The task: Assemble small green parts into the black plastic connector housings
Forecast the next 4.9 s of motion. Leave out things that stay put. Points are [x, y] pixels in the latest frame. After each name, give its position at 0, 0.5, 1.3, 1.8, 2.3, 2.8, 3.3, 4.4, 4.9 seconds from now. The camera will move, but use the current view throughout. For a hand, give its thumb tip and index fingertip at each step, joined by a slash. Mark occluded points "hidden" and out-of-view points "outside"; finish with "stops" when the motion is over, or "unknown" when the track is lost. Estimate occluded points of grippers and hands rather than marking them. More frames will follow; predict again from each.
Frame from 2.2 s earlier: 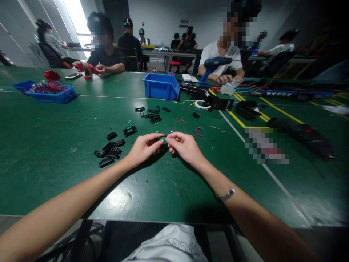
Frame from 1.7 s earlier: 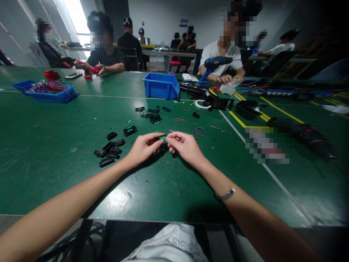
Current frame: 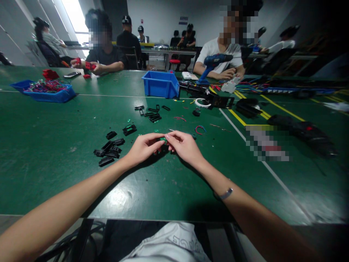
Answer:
right hand: [165, 136]/[164, 140] [166, 136]/[164, 140] [165, 137]/[164, 141] [165, 137]/[165, 141] [164, 137]/[165, 142] [165, 137]/[164, 142] [163, 142]/[162, 140] [163, 144]/[165, 142] [163, 147]/[162, 145]

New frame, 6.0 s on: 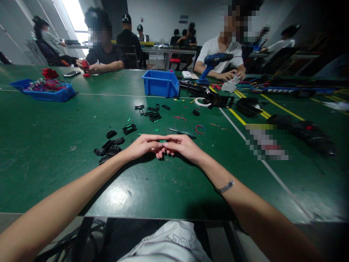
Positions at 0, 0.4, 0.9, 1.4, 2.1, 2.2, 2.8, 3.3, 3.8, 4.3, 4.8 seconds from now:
left hand: [162, 146]/[171, 137] [163, 146]/[171, 137] [163, 145]/[170, 137] [163, 145]/[170, 137] [162, 141]/[171, 137] stops

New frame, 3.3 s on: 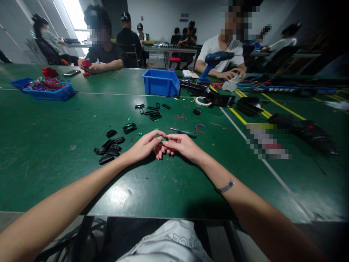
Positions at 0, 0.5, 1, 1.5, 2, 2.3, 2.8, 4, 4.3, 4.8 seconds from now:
right hand: [163, 143]/[162, 146] [163, 143]/[162, 146] [163, 143]/[161, 144] [163, 141]/[161, 144] [163, 143]/[159, 139] stops

